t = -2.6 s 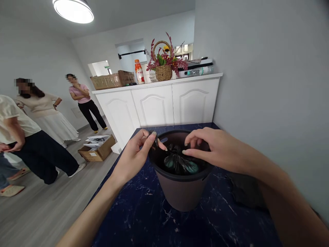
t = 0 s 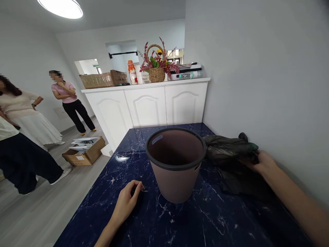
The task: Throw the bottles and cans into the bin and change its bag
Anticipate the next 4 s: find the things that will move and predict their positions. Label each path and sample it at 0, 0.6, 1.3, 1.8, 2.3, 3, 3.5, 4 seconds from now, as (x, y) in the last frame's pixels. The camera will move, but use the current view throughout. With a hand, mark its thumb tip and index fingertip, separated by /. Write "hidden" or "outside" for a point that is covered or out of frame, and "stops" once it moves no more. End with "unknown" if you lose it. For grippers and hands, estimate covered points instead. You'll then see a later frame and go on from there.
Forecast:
black bag of bottles and cans: (229, 150) (235, 157) stops
empty black bin liner: (244, 183) (244, 183) (244, 183) (238, 200) outside outside hidden outside
left hand: (143, 183)/(143, 190) (144, 184)/(144, 190) (146, 188)/(146, 192) (148, 202)/(147, 206) (156, 218)/(159, 223) (160, 244)/(153, 218) outside outside
right hand: (252, 141)/(243, 145) (244, 177)/(251, 167) (231, 208)/(230, 192) (232, 214)/(231, 206) (215, 236)/(216, 246) (203, 203)/(196, 190) (205, 202)/(198, 189) outside

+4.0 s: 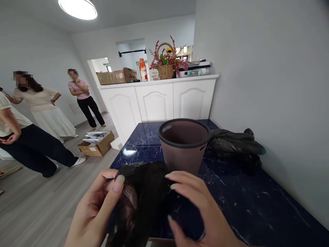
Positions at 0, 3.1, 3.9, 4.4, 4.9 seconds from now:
empty black bin liner: (140, 199) (192, 66) (183, 127) (182, 120) (187, 113)
right hand: (175, 219)/(171, 188) (234, 80)/outside (194, 134)/(181, 130) (190, 120)/(186, 121) (212, 155)/(216, 163)

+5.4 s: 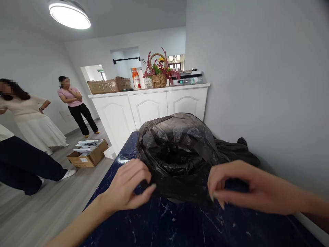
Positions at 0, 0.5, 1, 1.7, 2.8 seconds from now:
empty black bin liner: (176, 156) (178, 158) (179, 163) (177, 167) (178, 174)
left hand: (153, 182)/(152, 181) (150, 129)/(162, 132) (147, 154)/(151, 144) (155, 204)/(157, 211) (135, 162)/(139, 167)
right hand: (214, 193)/(209, 193) (195, 125)/(181, 128) (201, 137)/(190, 136) (197, 190)/(193, 191) (173, 169)/(157, 162)

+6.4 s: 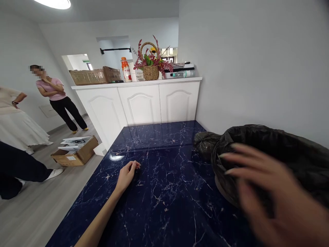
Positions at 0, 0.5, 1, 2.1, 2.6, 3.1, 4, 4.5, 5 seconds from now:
black bag of bottles and cans: (207, 144) (207, 144) (207, 144) (207, 144) (207, 144) (207, 144) (207, 144) (208, 142) (190, 147)
left hand: (137, 161)/(139, 166) (142, 160)/(143, 167) (147, 167)/(146, 170) stops

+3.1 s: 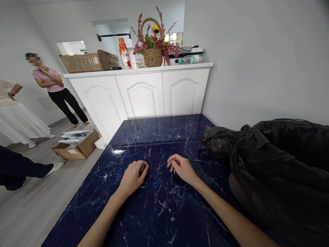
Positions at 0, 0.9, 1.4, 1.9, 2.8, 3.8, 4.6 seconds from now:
black bag of bottles and cans: (220, 141) (220, 141) (222, 139) (201, 145) (154, 157) (155, 161) (157, 155)
left hand: (149, 167)/(148, 169) (149, 167)/(148, 170) (148, 168)/(148, 170) (148, 167)/(148, 168) (145, 166)/(143, 159) (139, 161)/(135, 158) (146, 169)/(155, 162)
right hand: (172, 161)/(168, 163) (194, 148)/(206, 132) (199, 146)/(214, 135) unknown

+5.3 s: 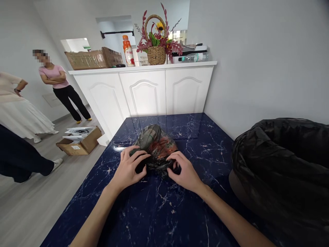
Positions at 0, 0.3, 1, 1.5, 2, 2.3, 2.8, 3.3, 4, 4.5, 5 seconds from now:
black bag of bottles and cans: (156, 149) (154, 149) (147, 152) (149, 158) (159, 161) (162, 159) (161, 172) (159, 171) (156, 168) (160, 169) (157, 169)
clear bottle with teal cap: hidden hidden hidden hidden hidden hidden hidden (130, 165) (134, 160) (141, 156) (96, 156)
left hand: (146, 164)/(151, 157) (134, 151)/(134, 151) (144, 175)/(147, 172) (147, 173)/(148, 174) (147, 148)/(142, 135) (154, 155)/(141, 136) (146, 168)/(147, 147) (135, 168)/(134, 160) (135, 167)/(129, 165) (139, 161)/(132, 160) (72, 139)/(68, 150)
right hand: (169, 167)/(166, 162) (162, 177)/(163, 179) (163, 172)/(164, 172) (174, 160)/(174, 163) (188, 148)/(187, 150) (181, 150)/(182, 147) (178, 153)/(181, 159) (182, 150)/(184, 158) (179, 152)/(182, 160) (179, 152)/(181, 160) (183, 150)/(185, 157)

